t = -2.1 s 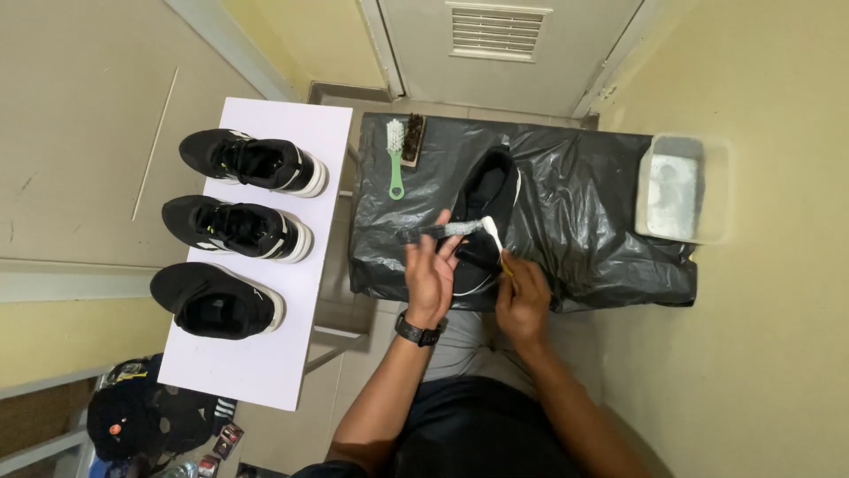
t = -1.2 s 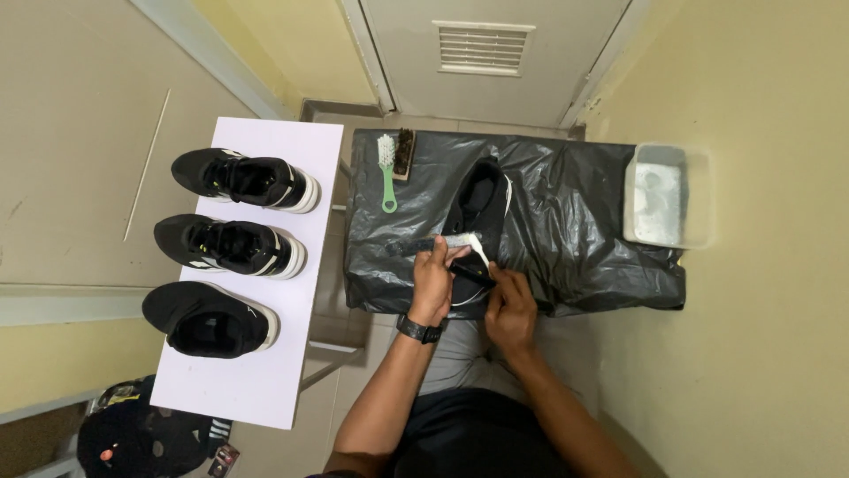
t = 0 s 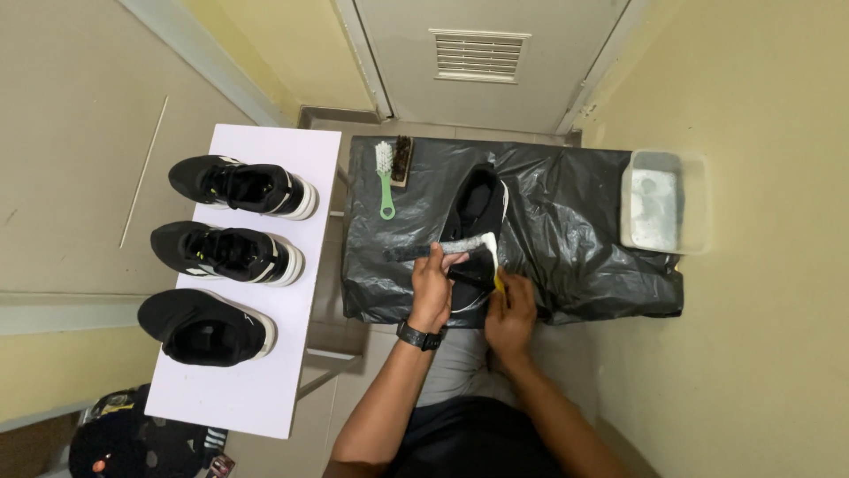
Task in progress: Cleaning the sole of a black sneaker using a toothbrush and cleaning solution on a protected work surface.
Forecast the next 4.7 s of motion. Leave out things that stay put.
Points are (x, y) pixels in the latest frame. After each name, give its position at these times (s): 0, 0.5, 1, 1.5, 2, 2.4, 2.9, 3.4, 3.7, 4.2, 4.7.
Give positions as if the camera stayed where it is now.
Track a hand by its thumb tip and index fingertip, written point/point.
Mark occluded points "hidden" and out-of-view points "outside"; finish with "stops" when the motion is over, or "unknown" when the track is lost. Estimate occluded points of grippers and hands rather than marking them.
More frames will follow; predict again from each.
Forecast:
white and yellow toothbrush: (496, 270) (493, 263) (501, 252) (491, 267) (509, 224) (490, 257) (493, 286) (489, 265) (483, 286) (652, 226) (663, 201)
left hand: (432, 246)/(438, 258) (432, 244)/(442, 255) (441, 237)/(466, 246) (441, 238)/(455, 254) (441, 238)/(453, 255) (435, 244)/(444, 257) (433, 239)/(445, 252) (434, 238)/(447, 249) (435, 237)/(453, 249) (458, 286)/(435, 256) (469, 269)/(468, 258)
right hand: (501, 290)/(499, 272) (498, 284)/(492, 268) (503, 269)/(501, 259) (499, 286)/(492, 269) (512, 243)/(509, 223) (497, 277)/(490, 258) (504, 297)/(493, 284) (499, 283)/(490, 272) (491, 305)/(484, 290) (656, 257)/(662, 231) (668, 226)/(665, 207)

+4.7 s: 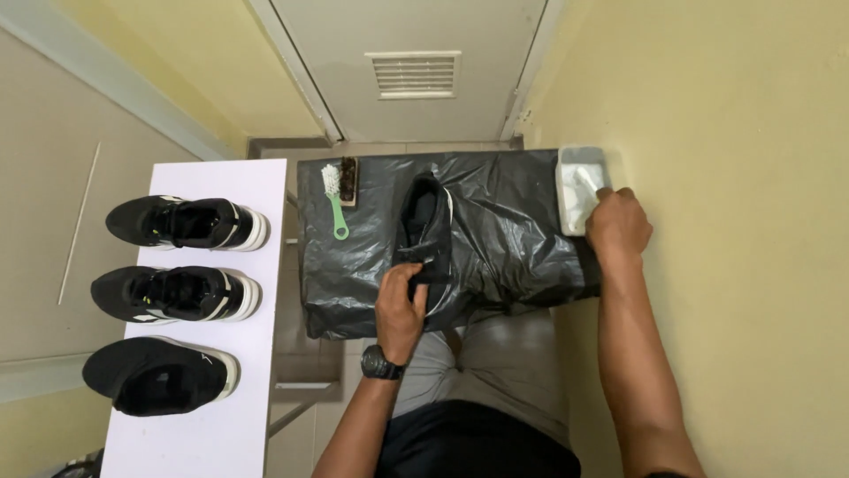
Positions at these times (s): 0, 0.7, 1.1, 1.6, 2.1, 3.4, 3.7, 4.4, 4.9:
white and yellow toothbrush: (596, 194) (597, 245) (480, 288) (474, 288) (453, 245) (466, 237) (455, 292) (442, 296) (430, 301)
left hand: (422, 280)/(420, 270) (365, 275)/(393, 258) (366, 279)/(391, 252) (368, 282)/(386, 256) (363, 284)/(381, 257) (379, 285)/(386, 262) (383, 279)/(398, 269) (370, 287)/(402, 266) (395, 278)/(403, 288)
right hand: (604, 216)/(599, 200) (595, 279)/(602, 247) (486, 312)/(486, 289) (456, 314)/(476, 281) (433, 270)/(466, 234) (446, 258)/(471, 227) (456, 309)/(456, 286) (445, 311)/(444, 292) (435, 317)/(433, 297)

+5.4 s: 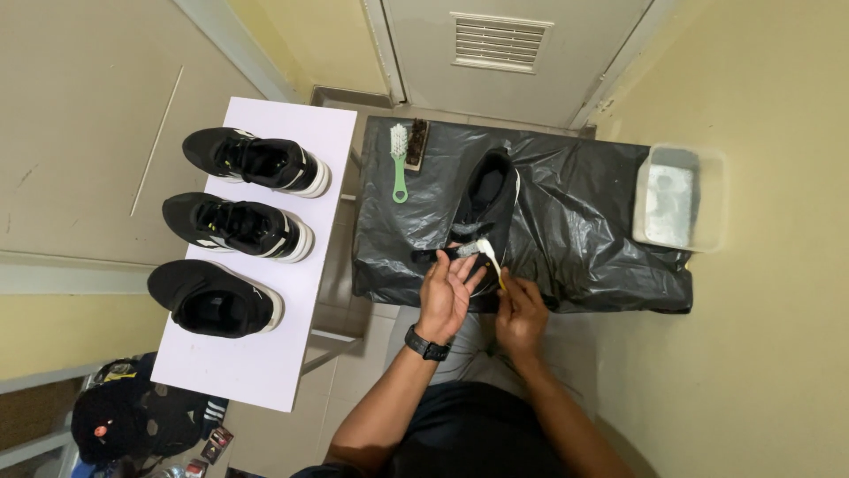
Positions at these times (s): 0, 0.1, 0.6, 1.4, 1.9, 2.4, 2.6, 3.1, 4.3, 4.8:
white and yellow toothbrush: (499, 274) (507, 270) (663, 221) (715, 238) (564, 276) (487, 279) (496, 277) (487, 277) (501, 273) (473, 282)
left hand: (437, 250)/(452, 260) (437, 250)/(454, 256) (437, 250)/(450, 239) (429, 249)/(450, 242) (444, 247)/(452, 243) (424, 245)/(451, 240) (423, 246)/(452, 238) (423, 246)/(452, 238) (423, 249)/(455, 237) (421, 251)/(461, 243)
right hand: (505, 287)/(505, 270) (513, 286)/(514, 268) (663, 257)/(666, 235) (704, 274)/(720, 247) (566, 292)/(573, 278) (490, 291)/(490, 281) (500, 289)/(500, 278) (491, 291)/(489, 281) (505, 286)/(504, 279) (479, 295)/(478, 290)

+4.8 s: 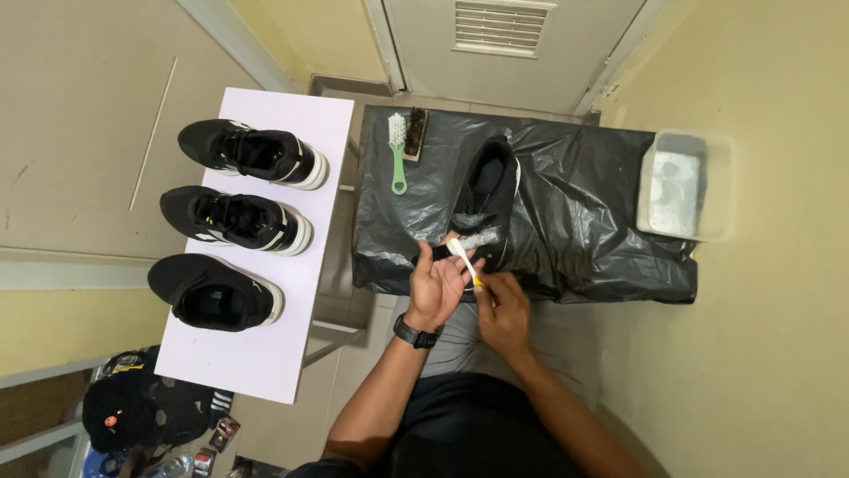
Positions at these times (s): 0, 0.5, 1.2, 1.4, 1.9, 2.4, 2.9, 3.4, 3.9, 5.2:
white and yellow toothbrush: (471, 271) (485, 267) (490, 267) (502, 264) (465, 278) (480, 273) (471, 278) (474, 281) (617, 241) (670, 248)
left hand: (418, 240)/(459, 231) (418, 241)/(459, 226) (405, 244)/(451, 233) (405, 245)/(452, 230) (415, 249)/(454, 234) (418, 242)/(453, 233) (432, 255)/(445, 240) (423, 254)/(453, 239) (458, 261)/(463, 244) (496, 242)/(511, 218)
right hand: (477, 284)/(476, 279) (489, 281)/(488, 271) (495, 280)/(493, 270) (505, 276)/(505, 268) (466, 291)/(463, 288) (485, 283)/(483, 278) (477, 290)/(473, 284) (480, 295)/(476, 287) (615, 269)/(629, 256) (663, 280)/(677, 250)

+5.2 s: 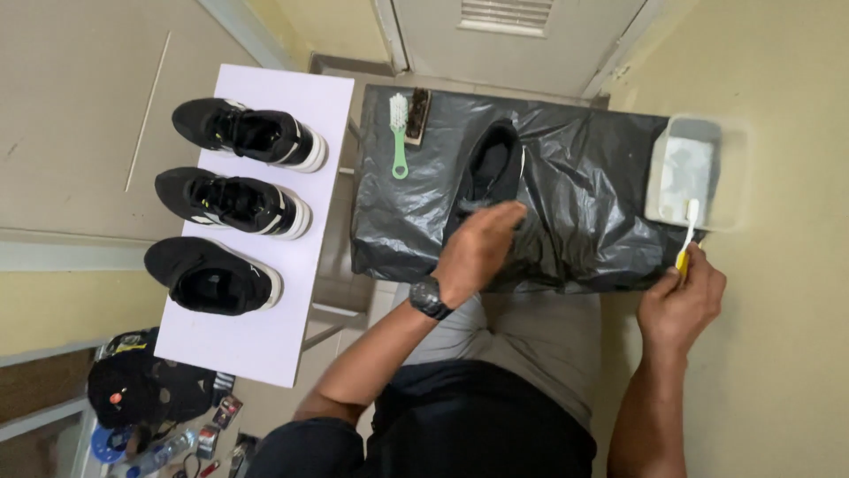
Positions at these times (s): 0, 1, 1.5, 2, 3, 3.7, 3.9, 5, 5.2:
white and yellow toothbrush: (687, 242) (485, 261) (469, 282) (483, 264) (486, 268) (494, 268) (480, 274) (465, 289) (463, 290)
left hand: (505, 233)/(521, 208) (435, 243)/(457, 229) (429, 244)/(454, 230) (428, 247)/(451, 232) (424, 248)/(452, 236) (427, 247)/(454, 234) (444, 250)/(457, 228) (409, 249)/(450, 225) (403, 249)/(452, 224)
right hand: (678, 275)/(695, 244) (492, 279)/(484, 257) (473, 295)/(461, 278) (490, 280)/(482, 260) (491, 282)/(485, 265) (497, 281)/(493, 265) (486, 287)/(480, 272) (470, 300)/(459, 282) (468, 302)/(458, 282)

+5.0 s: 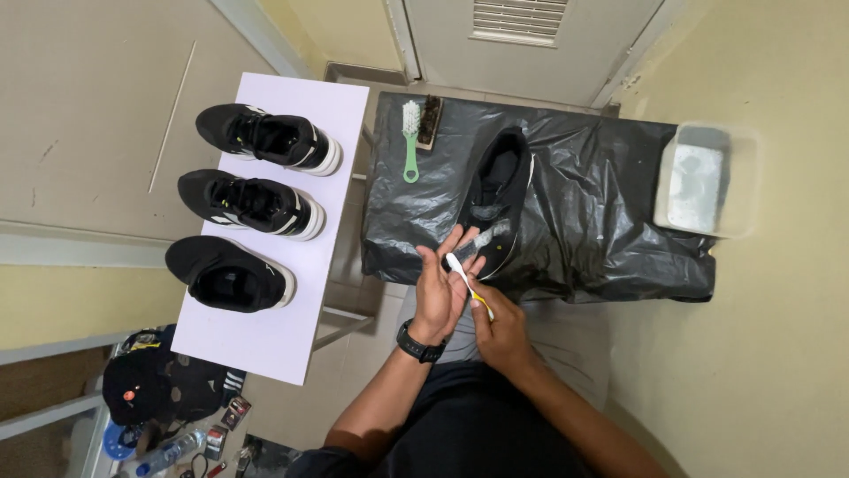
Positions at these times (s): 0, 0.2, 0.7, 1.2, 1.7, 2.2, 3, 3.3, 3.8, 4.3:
white and yellow toothbrush: (470, 287) (469, 288) (500, 269) (466, 285) (486, 279) (466, 282) (489, 273) (522, 254) (496, 270) (535, 254)
left hand: (416, 247)/(456, 225) (410, 248)/(459, 225) (433, 239)/(458, 222) (424, 241)/(463, 226) (423, 234)/(461, 222) (419, 236)/(465, 222) (450, 236)/(454, 218) (453, 244)/(449, 217) (421, 232)/(448, 226) (446, 241)/(442, 224)
right hand: (474, 299)/(465, 280) (473, 300)/(463, 280) (505, 288)/(499, 266) (472, 297)/(463, 279) (490, 291)/(482, 272) (473, 295)/(463, 276) (494, 289)/(488, 267) (523, 274)/(525, 243) (499, 291)/(497, 265) (533, 275)/(540, 250)

